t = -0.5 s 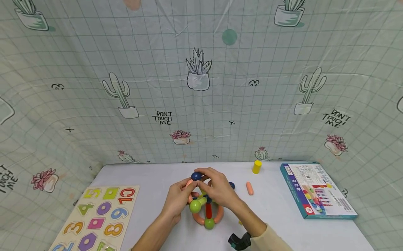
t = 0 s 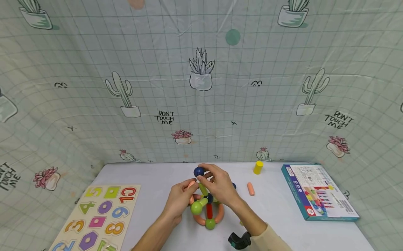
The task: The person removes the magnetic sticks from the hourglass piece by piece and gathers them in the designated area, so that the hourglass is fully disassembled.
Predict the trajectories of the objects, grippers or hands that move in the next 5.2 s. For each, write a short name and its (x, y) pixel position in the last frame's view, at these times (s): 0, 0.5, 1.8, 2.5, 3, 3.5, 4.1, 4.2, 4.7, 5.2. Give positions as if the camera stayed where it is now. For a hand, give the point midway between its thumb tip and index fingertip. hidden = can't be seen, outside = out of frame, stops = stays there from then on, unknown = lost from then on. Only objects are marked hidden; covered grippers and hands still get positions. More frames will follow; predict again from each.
dark blue magnetic ball: (199, 172) (219, 169) (222, 185) (218, 187) (220, 185) stops
short light green magnetic stick: (203, 189) (203, 189) (203, 189) (203, 189) (203, 189) (203, 189) (200, 194) (198, 198) (195, 205) (195, 204)
curved pink magnetic stick: (191, 186) (190, 186) (189, 186) (189, 186) (189, 185) (189, 186) (184, 190) (183, 192) (179, 195) (179, 194)
green magnetic ball: (196, 208) (196, 207) (195, 207) (195, 206) (195, 207) (195, 208) (187, 214) (183, 217) (173, 219) (173, 216)
short light green magnetic stick: (203, 202) (203, 202) (202, 201) (203, 201) (202, 202) (203, 201) (196, 209) (194, 212) (186, 219) (186, 217)
dark blue magnetic ball: (209, 198) (209, 198) (209, 198) (209, 198) (209, 198) (209, 198) (205, 205) (203, 209) (198, 218) (198, 217)
short light green magnetic stick: (215, 199) (215, 199) (215, 199) (215, 199) (215, 199) (215, 199) (212, 207) (210, 212) (207, 223) (206, 222)
multicolored magnetic hourglass ring base: (209, 212) (209, 212) (209, 212) (209, 212) (209, 212) (209, 212) (204, 219) (202, 222) (197, 229) (197, 228)
left hand: (198, 180) (198, 180) (198, 179) (198, 178) (198, 178) (197, 179) (195, 184) (194, 186) stops
right hand: (199, 171) (220, 168) (222, 185) (219, 185) (219, 184) (218, 187) (215, 204) (214, 208) (208, 210) (195, 203)

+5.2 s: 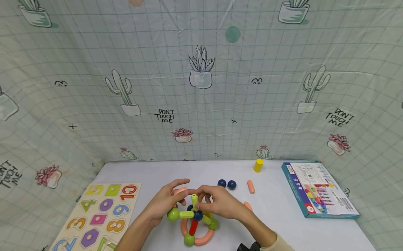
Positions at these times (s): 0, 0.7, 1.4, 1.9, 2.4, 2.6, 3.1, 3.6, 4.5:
short light green magnetic stick: (195, 202) (196, 202) (208, 193) (249, 180) (258, 182) (256, 185) stops
right hand: (196, 201) (197, 205) (208, 198) (249, 183) (260, 185) (259, 186) (257, 186) (253, 180) (187, 189)

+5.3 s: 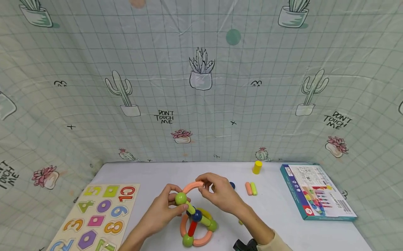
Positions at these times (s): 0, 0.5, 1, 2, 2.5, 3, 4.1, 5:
curved pink magnetic stick: (192, 185) (198, 189) (200, 191) (228, 196) (257, 210) (254, 214) stops
green magnetic ball: (181, 199) (186, 196) (189, 193) (185, 191) (185, 192) (185, 192) (186, 192) (195, 194)
left hand: (188, 196) (194, 195) (197, 193) (192, 191) (193, 191) (193, 192) (193, 191) (198, 190)
right hand: (199, 184) (204, 187) (204, 192) (230, 194) (258, 207) (254, 210) (254, 201) (192, 194)

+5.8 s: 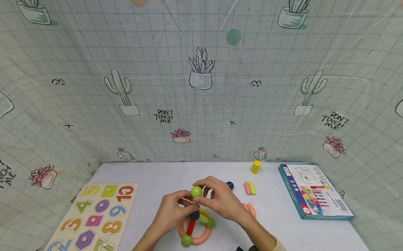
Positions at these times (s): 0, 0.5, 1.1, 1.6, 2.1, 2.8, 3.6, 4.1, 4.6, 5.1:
green magnetic ball: (196, 192) (207, 181) (217, 189) (222, 197) (221, 193) stops
short light green magnetic stick: (195, 204) (193, 202) (193, 202) (193, 202) (193, 201) (194, 203) (205, 193) (249, 180) (257, 184) (256, 186)
left hand: (201, 200) (199, 200) (199, 199) (198, 200) (199, 199) (199, 211) (201, 214) stops
right hand: (195, 191) (205, 180) (216, 188) (222, 196) (224, 192) (197, 205) (204, 195) (248, 182) (261, 186) (258, 184)

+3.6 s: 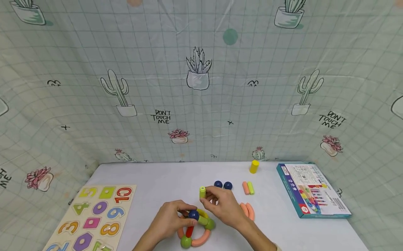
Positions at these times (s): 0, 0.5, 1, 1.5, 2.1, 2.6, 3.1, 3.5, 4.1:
short light green magnetic stick: (203, 193) (247, 180) (255, 184) (254, 185) stops
right hand: (202, 195) (247, 182) (259, 186) (257, 184) (256, 183) (204, 207) (192, 214) stops

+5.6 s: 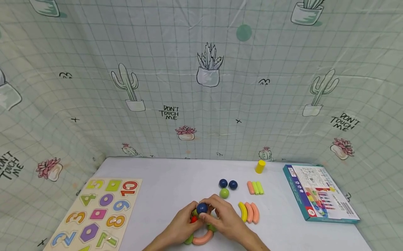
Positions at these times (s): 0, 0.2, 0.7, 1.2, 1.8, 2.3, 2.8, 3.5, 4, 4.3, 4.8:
dark blue magnetic ball: (202, 208) (202, 209) (199, 210) (197, 211) (213, 194) (216, 190) stops
short light green magnetic stick: hidden hidden hidden hidden (204, 218) (204, 218) (203, 218) (203, 218) (208, 217) (210, 217) (211, 214)
right hand: (202, 207) (200, 209) (198, 211) (197, 210) (212, 192) (216, 189) (216, 190) (206, 220) (209, 219) (210, 217) (211, 215)

